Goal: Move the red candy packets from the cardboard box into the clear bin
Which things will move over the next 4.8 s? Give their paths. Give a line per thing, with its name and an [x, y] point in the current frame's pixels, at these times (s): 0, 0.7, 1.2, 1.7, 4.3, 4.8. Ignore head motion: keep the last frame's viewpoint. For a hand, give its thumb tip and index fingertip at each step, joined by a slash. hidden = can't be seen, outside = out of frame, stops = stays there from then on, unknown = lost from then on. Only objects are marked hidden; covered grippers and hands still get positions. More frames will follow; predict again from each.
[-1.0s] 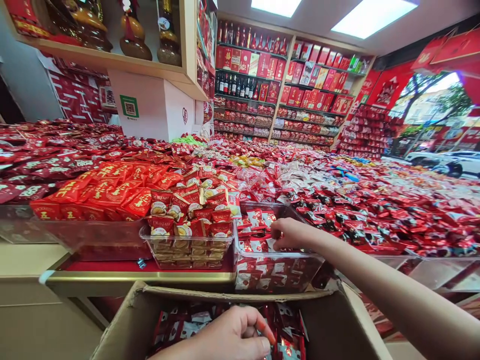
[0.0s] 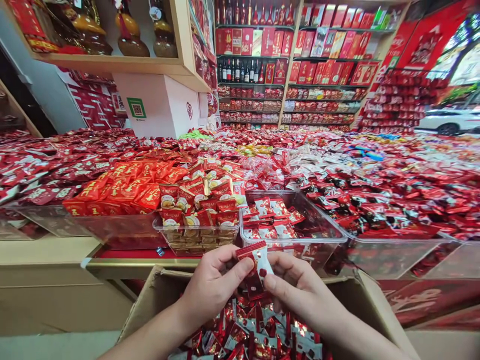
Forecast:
red and white candy packet: [255, 266] [259, 264] [264, 194] [256, 203] hidden hidden
left hand: [255, 262]/[259, 265] [255, 264]/[245, 261] [262, 281]/[262, 266] [267, 302]/[271, 285] unknown
right hand: [262, 277]/[257, 277] [264, 271]/[273, 260] [269, 187]/[265, 189] [251, 198]/[254, 202] unknown

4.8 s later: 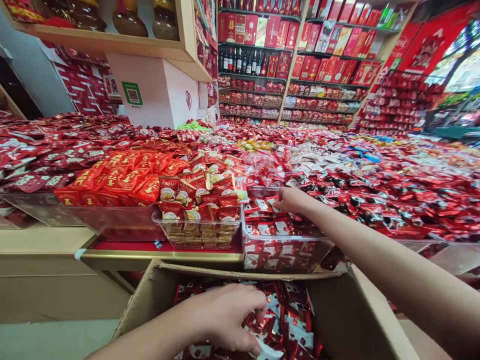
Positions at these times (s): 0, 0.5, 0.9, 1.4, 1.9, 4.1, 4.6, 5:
red and white candy packet: [267, 350] [289, 284] [302, 262] [286, 253] [280, 263] hidden hidden hidden
red and white candy packet: hidden [250, 313] [249, 308] [265, 309] hidden hidden hidden hidden
left hand: [259, 359]/[258, 326] [267, 282]/[249, 269] [260, 278]/[247, 260] [266, 281]/[263, 259] [279, 321]/[292, 300] [284, 353]/[289, 304] [282, 350]/[294, 304] outside/[293, 309]
right hand: [275, 204]/[279, 201] [286, 219]/[288, 222] [305, 239]/[303, 240] [310, 268]/[297, 240] [300, 267]/[306, 253] [290, 202]/[287, 206] [289, 207]/[286, 210] [294, 213]/[291, 213]

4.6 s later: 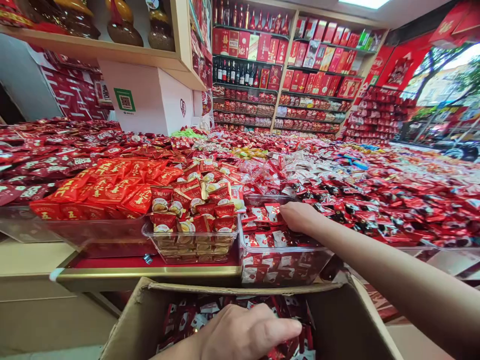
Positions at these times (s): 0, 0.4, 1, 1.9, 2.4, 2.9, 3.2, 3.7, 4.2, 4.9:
red and white candy packet: hidden hidden hidden [261, 258] [287, 253] [262, 208] [258, 208] [258, 212] [253, 219] hidden
red and white candy packet: hidden hidden hidden [259, 317] [257, 324] [260, 326] [264, 329] [262, 333] [264, 333] [246, 291]
left hand: outside/[300, 324] outside/[299, 330] outside/[295, 318] [261, 279]/[269, 264] [264, 284]/[265, 288] [266, 299]/[266, 300] [269, 310]/[273, 311] [268, 307]/[273, 311] [269, 310]/[274, 311] [236, 262]/[233, 246]
right hand: [287, 214]/[284, 218] [293, 221]/[289, 221] [279, 214]/[272, 213] [285, 260]/[283, 245] [302, 255]/[292, 234] [260, 204]/[269, 204] [262, 205]/[269, 209] [256, 212]/[250, 211] [251, 221]/[252, 214] [250, 286]/[255, 268]

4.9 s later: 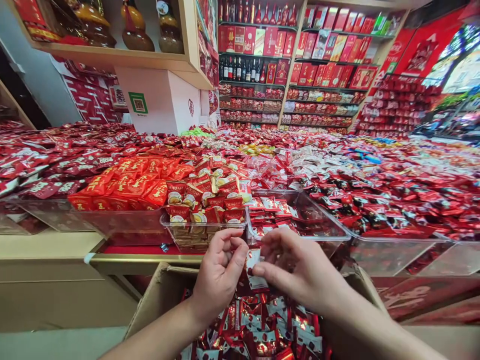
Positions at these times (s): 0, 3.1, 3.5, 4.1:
left hand: [245, 246]/[242, 233] outside unknown
right hand: [258, 265]/[263, 251] [283, 217]/[279, 217] [277, 331]/[273, 320] [281, 281]/[277, 286]

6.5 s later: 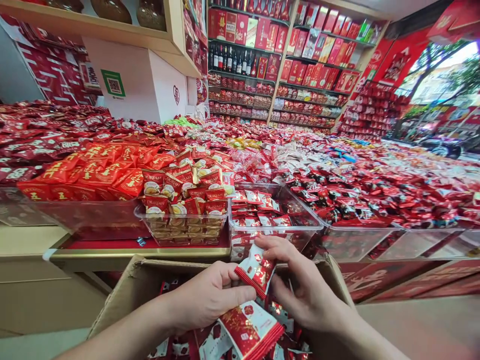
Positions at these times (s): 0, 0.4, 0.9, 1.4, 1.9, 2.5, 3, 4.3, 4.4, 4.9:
red and white candy packet: [257, 268] [272, 242] [274, 189] hidden hidden hidden hidden hidden hidden hidden
red and white candy packet: [251, 328] [251, 331] [244, 318] [241, 313] [244, 280] [249, 267] [250, 265] [241, 221] [240, 220] hidden
red and white candy packet: [214, 343] [212, 344] hidden hidden hidden [220, 306] [220, 314] hidden hidden [219, 282]
left hand: [263, 295]/[264, 302] [256, 294]/[257, 298] [251, 292]/[253, 295] [246, 294]/[252, 296] [239, 258]/[241, 247] [247, 259]/[246, 266] [256, 275]/[262, 291] [257, 309]/[267, 311] [256, 308]/[265, 310] [219, 231]/[222, 232]
right hand: [276, 275]/[262, 259] [287, 249]/[281, 245] [275, 193]/[275, 197] [274, 199]/[272, 202] [248, 277]/[246, 269] [258, 267]/[257, 268] [264, 278]/[263, 252] [243, 222]/[240, 218] [244, 220]/[241, 217] [218, 304]/[225, 294]

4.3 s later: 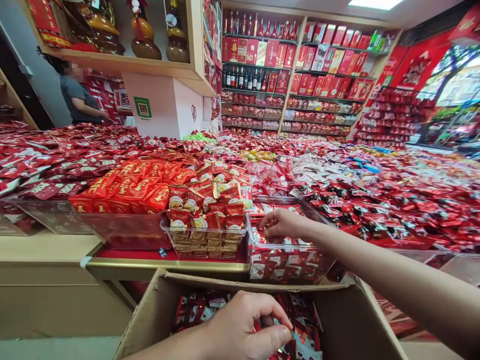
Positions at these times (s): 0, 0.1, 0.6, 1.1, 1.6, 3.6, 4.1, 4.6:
red and white candy packet: hidden hidden [245, 300] [293, 255] [280, 272] hidden hidden hidden
left hand: [286, 334]/[296, 337] [285, 332]/[294, 336] [244, 246]/[246, 246] [226, 234]/[229, 209] [271, 296]/[263, 246] unknown
right hand: [262, 235]/[260, 231] [263, 233]/[260, 230] [245, 324]/[252, 313] [291, 268]/[292, 265] [282, 285]/[280, 288] [267, 286]/[266, 296] unknown

